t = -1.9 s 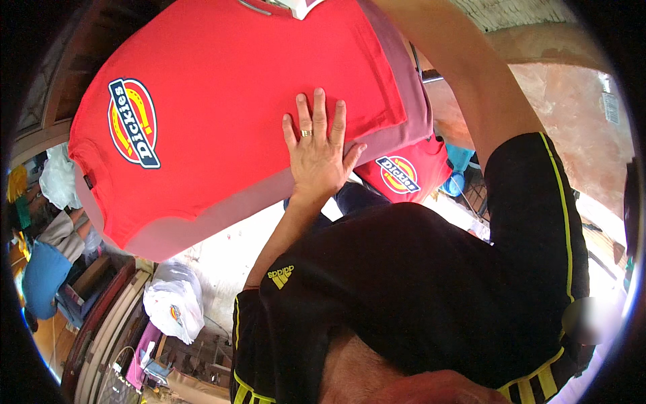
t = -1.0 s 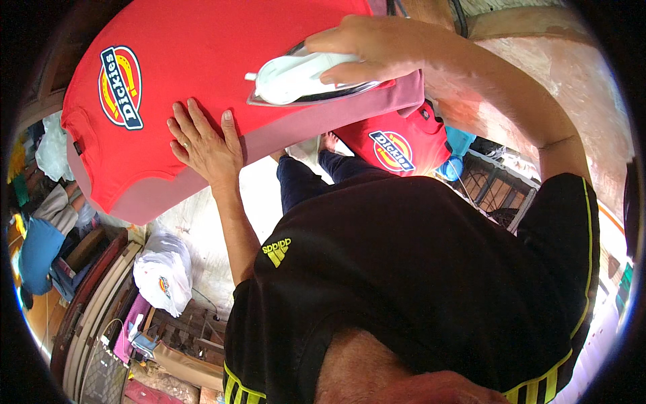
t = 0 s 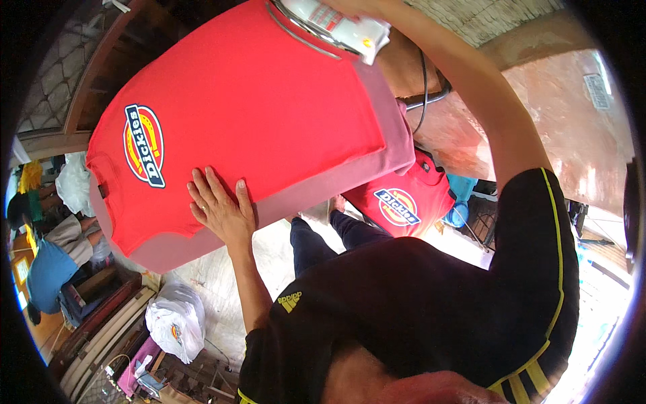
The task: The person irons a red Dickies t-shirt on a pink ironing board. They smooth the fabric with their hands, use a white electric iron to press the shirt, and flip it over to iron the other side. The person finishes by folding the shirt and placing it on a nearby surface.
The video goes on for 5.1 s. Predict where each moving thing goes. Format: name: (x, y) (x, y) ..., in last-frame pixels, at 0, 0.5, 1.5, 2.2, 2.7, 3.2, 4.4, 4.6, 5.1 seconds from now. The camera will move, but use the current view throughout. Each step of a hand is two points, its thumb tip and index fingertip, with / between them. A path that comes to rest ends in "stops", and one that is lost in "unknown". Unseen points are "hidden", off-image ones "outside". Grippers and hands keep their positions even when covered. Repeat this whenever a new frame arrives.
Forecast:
red Dickies sleeveless t-shirt: (237, 116) (237, 116) (227, 124) (230, 154) (226, 157) (235, 161) (239, 149) (243, 151) (236, 150)
white electric iron: (331, 25) (414, 48) (408, 52) stops
right hand: outside (410, 16)/(410, 24) (377, 130)/(391, 117) (426, 164)/(418, 158) (397, 165)/(400, 150) (163, 98)/(166, 88) (304, 8)/(317, 0) (324, 13)/(337, 12) (338, 8)/(346, 8)

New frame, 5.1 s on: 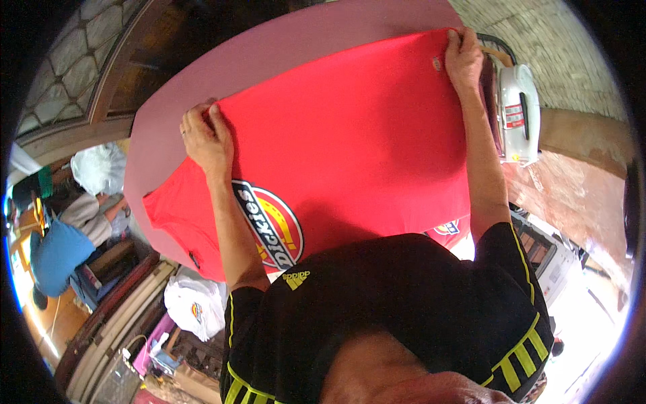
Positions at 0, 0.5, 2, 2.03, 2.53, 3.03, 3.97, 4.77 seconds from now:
red Dickies sleeveless t-shirt: (323, 157) (332, 155) (289, 181) (288, 182) (273, 187) (302, 177) (376, 156) (376, 156)
white electric iron: (513, 114) (513, 114) (513, 114) (513, 114) (513, 114) (513, 114) (501, 109) (468, 182)
left hand: (217, 105)/(210, 103) (291, 81)/(280, 74) (158, 187)/(149, 196) (159, 190)/(151, 199) (150, 187)/(147, 190) (167, 194)/(150, 192) (428, 68)/(426, 33) (408, 58)/(414, 33)
right hand: (451, 32)/(457, 34) (444, 31)/(454, 33) (235, 118)/(227, 118) (235, 119)/(227, 119) (238, 120)/(221, 118) (234, 125)/(219, 124) (508, 89)/(529, 74) (471, 180)/(485, 166)

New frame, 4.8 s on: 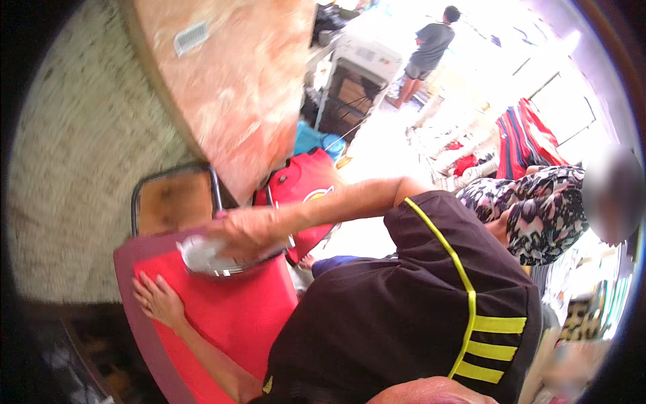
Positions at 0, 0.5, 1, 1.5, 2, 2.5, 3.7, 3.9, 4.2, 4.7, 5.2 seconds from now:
white electric iron: (227, 252) (215, 257) (224, 249) (226, 259) (141, 281) (137, 281) (152, 320) (161, 327) (211, 302) (178, 270) (185, 286)
left hand: (155, 279)/(136, 273) (151, 276)/(133, 270) (150, 272)/(133, 266) (149, 272)/(132, 268) (151, 306)/(133, 309) (151, 308)/(134, 310) (155, 334)/(143, 331) (159, 341)/(148, 342) (159, 343)/(148, 343) stops
right hand: (219, 258)/(209, 239) (207, 264)/(199, 244) (218, 254)/(207, 233) (228, 246)/(219, 233) (114, 272)/(113, 254) (116, 271)/(112, 254) (130, 304)/(124, 286) (144, 309)/(137, 292) (220, 277)/(202, 267) (171, 239)/(159, 221) (194, 260)/(175, 245)

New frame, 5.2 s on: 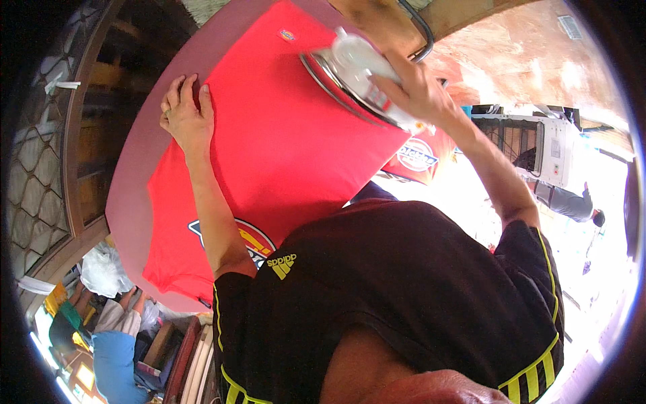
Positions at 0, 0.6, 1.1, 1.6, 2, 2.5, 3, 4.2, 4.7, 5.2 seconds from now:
red Dickies sleeveless t-shirt: (268, 151) (268, 151) (268, 151) (270, 160) (269, 162) (278, 155) (264, 166) (254, 167) (247, 168) (247, 168)
white electric iron: (363, 83) (312, 43) (262, 82) (189, 135) (179, 137) (259, 34) (229, 71) (150, 252) (151, 262) (151, 266)
left hand: (206, 87)/(194, 76) (228, 108)/(192, 100) (164, 152)/(154, 143) (152, 164)/(151, 159) (151, 173)/(146, 170) (151, 183)/(151, 174) (148, 181)/(141, 173) (154, 268)/(152, 269) (161, 275)/(159, 280) (160, 278)/(160, 282)
right hand: (374, 77)/(376, 49) (278, 5)/outside (245, 73)/(242, 52) (178, 131)/(172, 113) (169, 137)/(164, 118) (265, 16)/(251, 7) (225, 58)/(212, 49) (140, 259)/(131, 243) (142, 269)/(132, 254) (141, 272)/(131, 258)

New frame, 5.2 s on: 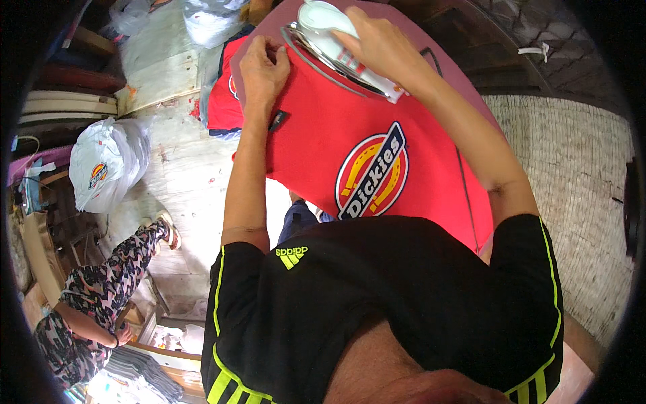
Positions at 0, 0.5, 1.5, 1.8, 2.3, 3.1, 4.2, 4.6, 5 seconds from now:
white electric iron: (338, 53) (339, 54) (482, 113) (454, 105) (385, 72) (341, 44) (329, 49) (439, 77) (471, 171)
left hand: (282, 48)/(275, 47) (282, 48)/(274, 47) (307, 35)/(281, 31) (301, 26)/(287, 24) (291, 34)/(283, 28) (286, 51)/(272, 50) (313, 106)/(308, 102) (450, 172)/(455, 167) (449, 289)/(451, 284)
right hand: (336, 36)/(354, 26) (339, 37)/(357, 28) (495, 106)/(497, 96) (465, 101)/(468, 88) (384, 50)/(400, 43) (339, 18)/(354, 9) (312, 27)/(325, 14) (446, 42)/(452, 44) (483, 159)/(488, 149)

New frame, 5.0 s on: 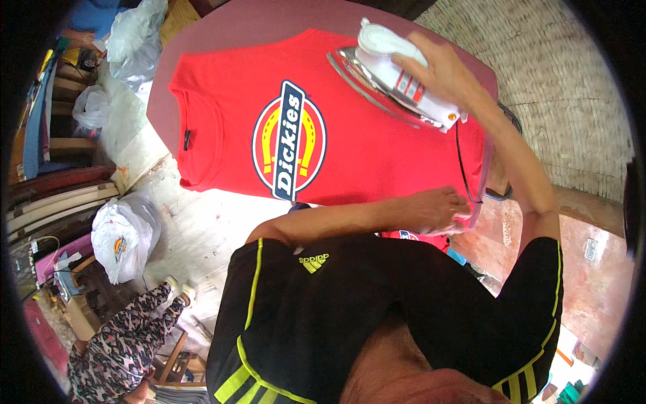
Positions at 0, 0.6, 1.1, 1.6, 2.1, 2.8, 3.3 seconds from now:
white electric iron: (396, 81) (388, 89) (418, 108) (451, 108) (468, 153) (494, 109) (514, 154)
left hand: (455, 232)/(456, 225) (300, 78)/(286, 48) (299, 79)/(286, 49) (296, 80)/(284, 49) (294, 80)/(284, 48) (284, 76)/(274, 46) (377, 178)/(378, 171)
right hand: (395, 60)/(403, 48) (387, 74)/(405, 72) (426, 100)/(441, 100) (462, 93)/(474, 93) (484, 144)/(498, 145) (500, 80)/(507, 76) (523, 136)/(520, 138)

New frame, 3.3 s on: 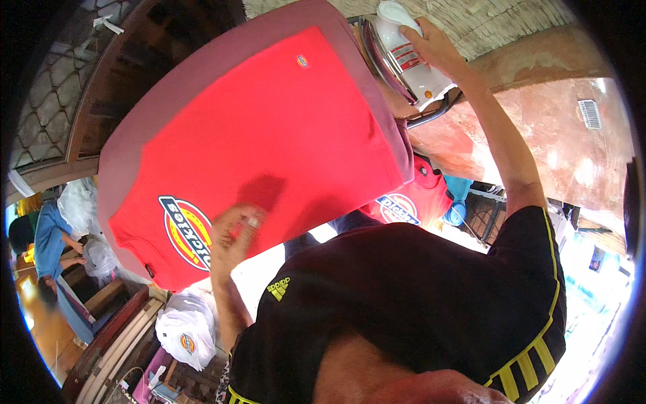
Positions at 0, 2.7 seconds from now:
red Dickies sleeveless t-shirt: (262, 157) (207, 41)
white electric iron: (404, 59) (417, 101)
right hand: (400, 28)/(407, 31) (581, 57)/(561, 27)

